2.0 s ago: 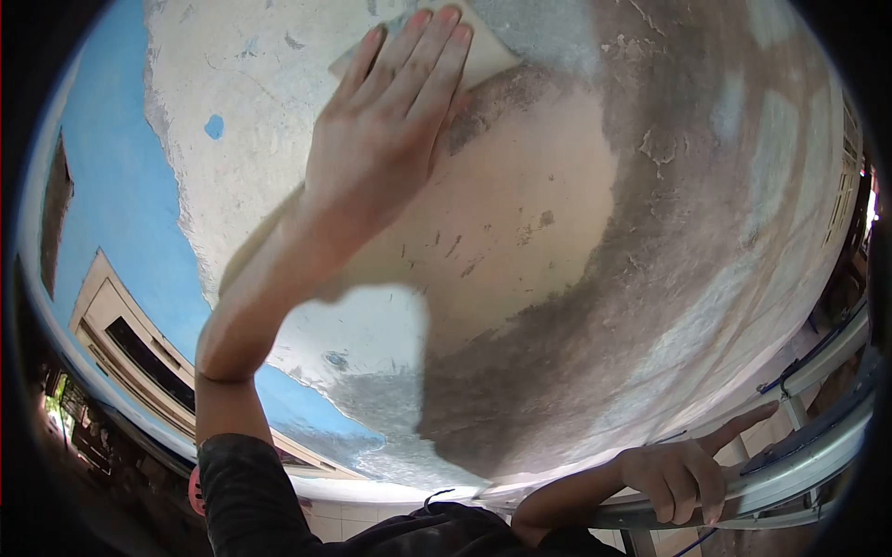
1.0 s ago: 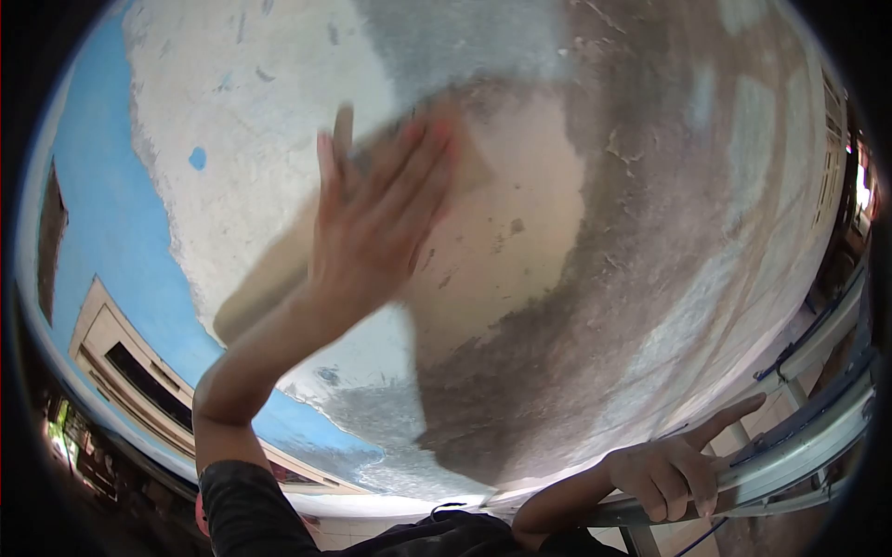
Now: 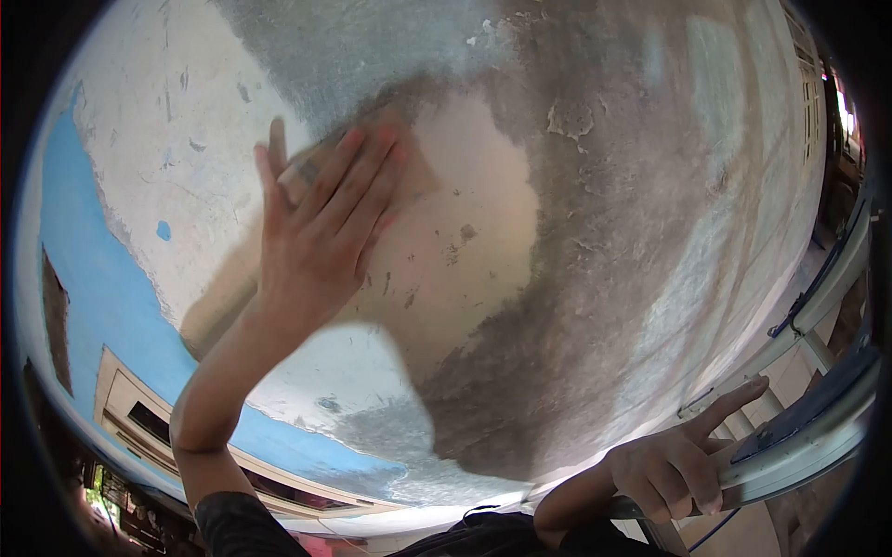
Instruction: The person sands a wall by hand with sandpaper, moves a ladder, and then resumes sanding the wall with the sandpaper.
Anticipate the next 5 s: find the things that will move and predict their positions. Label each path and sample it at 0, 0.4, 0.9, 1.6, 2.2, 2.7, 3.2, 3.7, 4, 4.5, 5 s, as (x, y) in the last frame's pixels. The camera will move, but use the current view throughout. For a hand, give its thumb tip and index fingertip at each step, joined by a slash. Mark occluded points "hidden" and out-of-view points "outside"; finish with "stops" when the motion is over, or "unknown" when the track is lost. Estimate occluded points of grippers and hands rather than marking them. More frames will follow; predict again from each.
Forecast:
folded sheet of sandpaper: (362, 167) (351, 175) (349, 177) (373, 114) (368, 177) (393, 162) (427, 120) (448, 123) (436, 128) (440, 84) (445, 42)
left hand: (386, 211)/(397, 152) (372, 221)/(383, 168) (361, 218)/(384, 163) (393, 164)/(417, 108) (396, 220)/(410, 164) (413, 207)/(426, 153) (455, 171)/(469, 117) (466, 177)/(487, 126) (460, 179)/(477, 124) unknown

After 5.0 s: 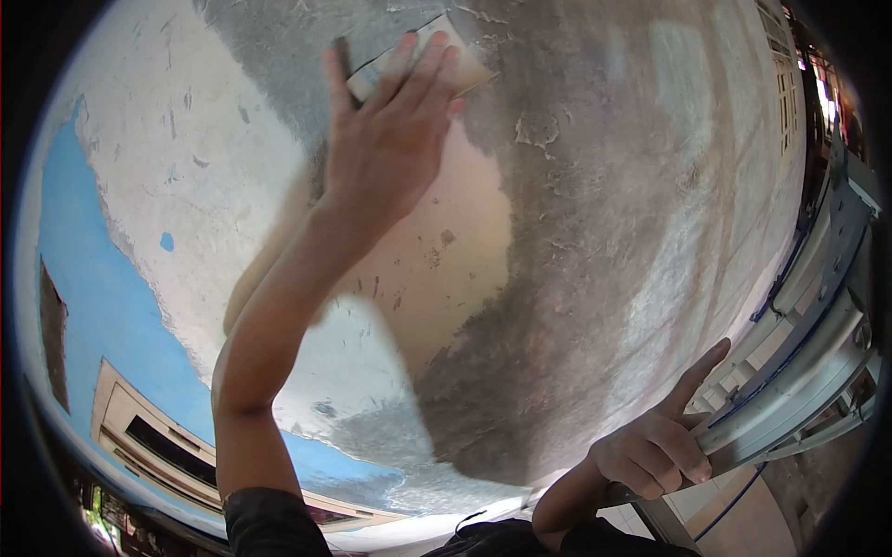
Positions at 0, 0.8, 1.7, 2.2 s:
folded sheet of sandpaper: (421, 67) (397, 73) (490, 432) (485, 376)
left hand: (452, 114)/(451, 69) (433, 121)/(432, 75) (481, 443)/(486, 431) (420, 423)/(403, 403)
right hand: (726, 425)/(714, 326) (721, 442)/(719, 333) (460, 444)/(457, 391) (489, 396)/(478, 356)

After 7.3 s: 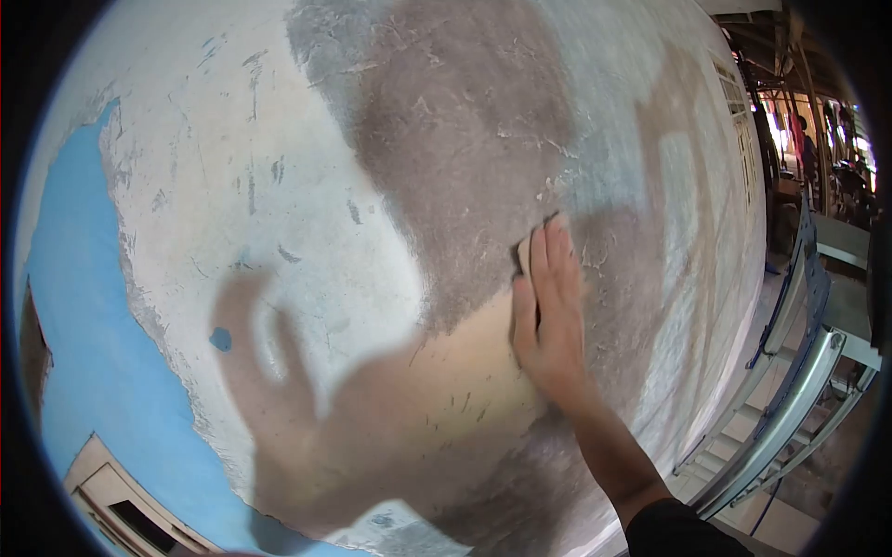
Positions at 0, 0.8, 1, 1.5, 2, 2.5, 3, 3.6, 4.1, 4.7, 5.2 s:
folded sheet of sandpaper: (548, 248) (539, 288) (544, 265) (531, 321) (540, 289) (553, 257) (538, 277) (536, 299) (556, 241) (528, 346) (554, 268)
left hand: outside (361, 533)/(353, 520) (358, 532)/(351, 520) (359, 529)/(357, 519) stops
right hand: (525, 282)/(537, 229) (527, 327)/(527, 280) (521, 300)/(534, 253) (505, 348)/(513, 299) (517, 324)/(531, 272) (534, 292)/(546, 244) (517, 313)/(529, 260) (509, 335)/(518, 284) (526, 273)/(551, 228) (499, 373)/(510, 327) (531, 300)/(553, 250)

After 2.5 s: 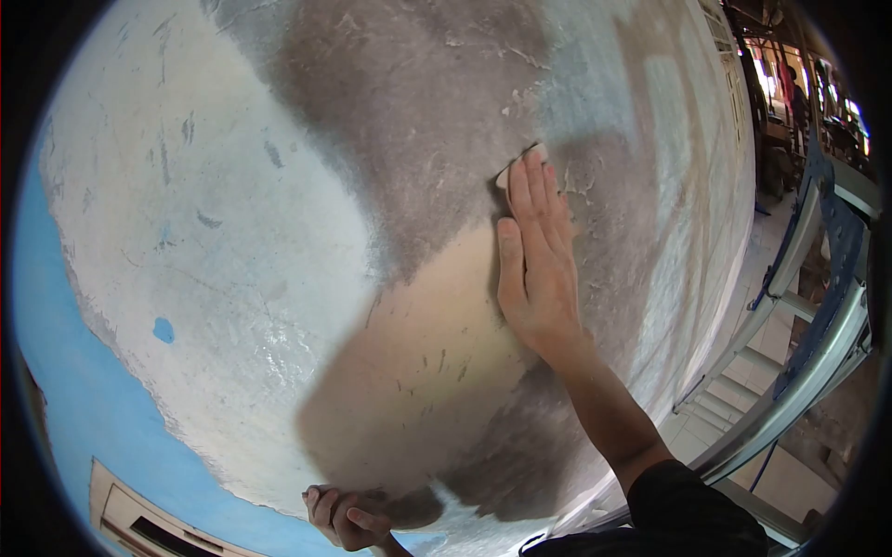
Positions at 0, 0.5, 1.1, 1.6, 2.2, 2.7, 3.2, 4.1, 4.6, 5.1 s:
folded sheet of sandpaper: (530, 181) (512, 207) (513, 234) (531, 161) (508, 291) (531, 195) (517, 164) (538, 220) (560, 307) (571, 371)
right hand: (510, 225)/(519, 167) (490, 252)/(500, 187) (483, 279)/(488, 217) (497, 203)/(523, 147) (476, 325)/(483, 270) (507, 235)/(528, 174) (501, 211)/(514, 145) (515, 254)/(529, 190) unknown

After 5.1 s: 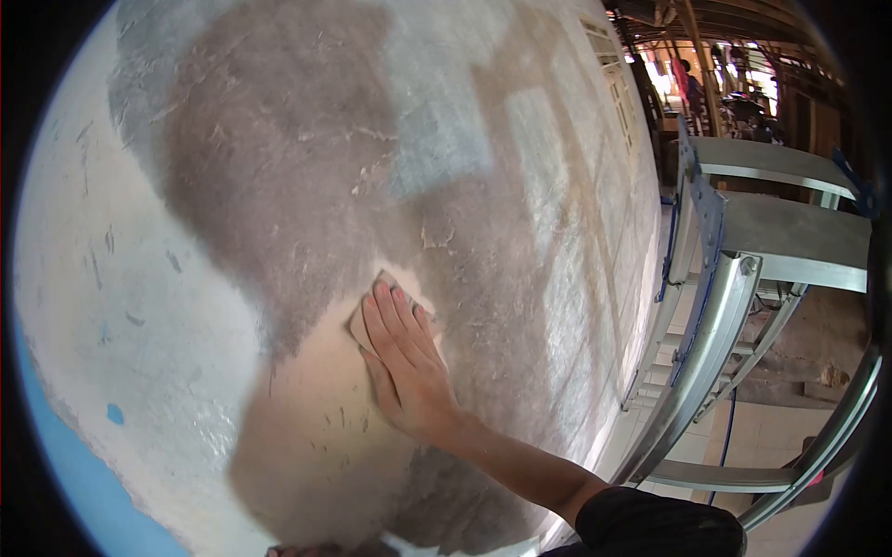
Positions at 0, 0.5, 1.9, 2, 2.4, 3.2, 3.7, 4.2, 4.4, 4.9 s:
folded sheet of sandpaper: (468, 404) (492, 442) (334, 399) (324, 389) (306, 363) (313, 338) (338, 343) (340, 347) (318, 304) (316, 307)

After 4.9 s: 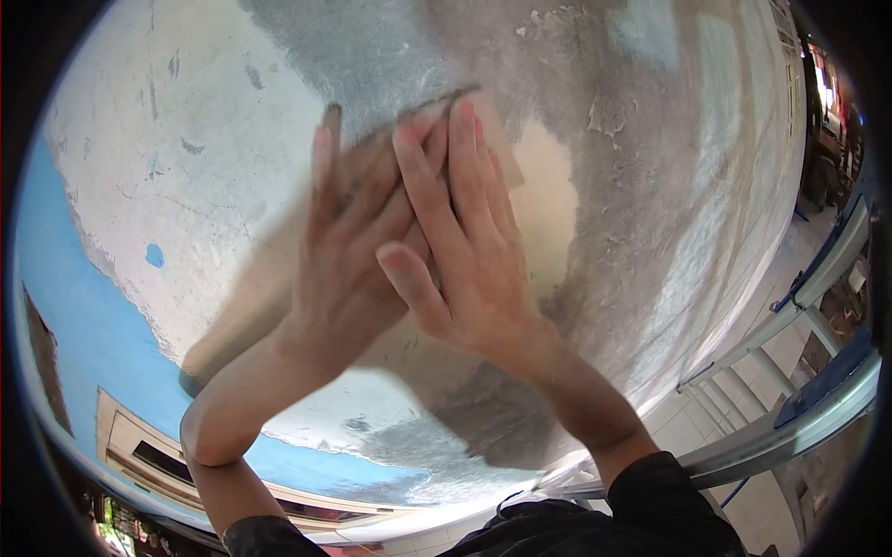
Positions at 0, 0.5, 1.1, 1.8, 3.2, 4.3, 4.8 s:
folded sheet of sandpaper: (439, 153) (448, 181) (451, 215) (435, 195) (437, 240) (506, 214) (489, 229)
left hand: (441, 240)/(456, 171) (450, 256)/(461, 181) (450, 260)/(458, 190) (449, 256)/(461, 182) (445, 296)/(467, 261) (376, 434)/(355, 412) (371, 432)/(362, 413)
right hand: (377, 261)/(417, 139) (403, 262)/(412, 163) (408, 291)/(416, 198) (391, 280)/(404, 175) (455, 311)/(459, 230) (484, 249)/(491, 192) (469, 258)/(475, 199)

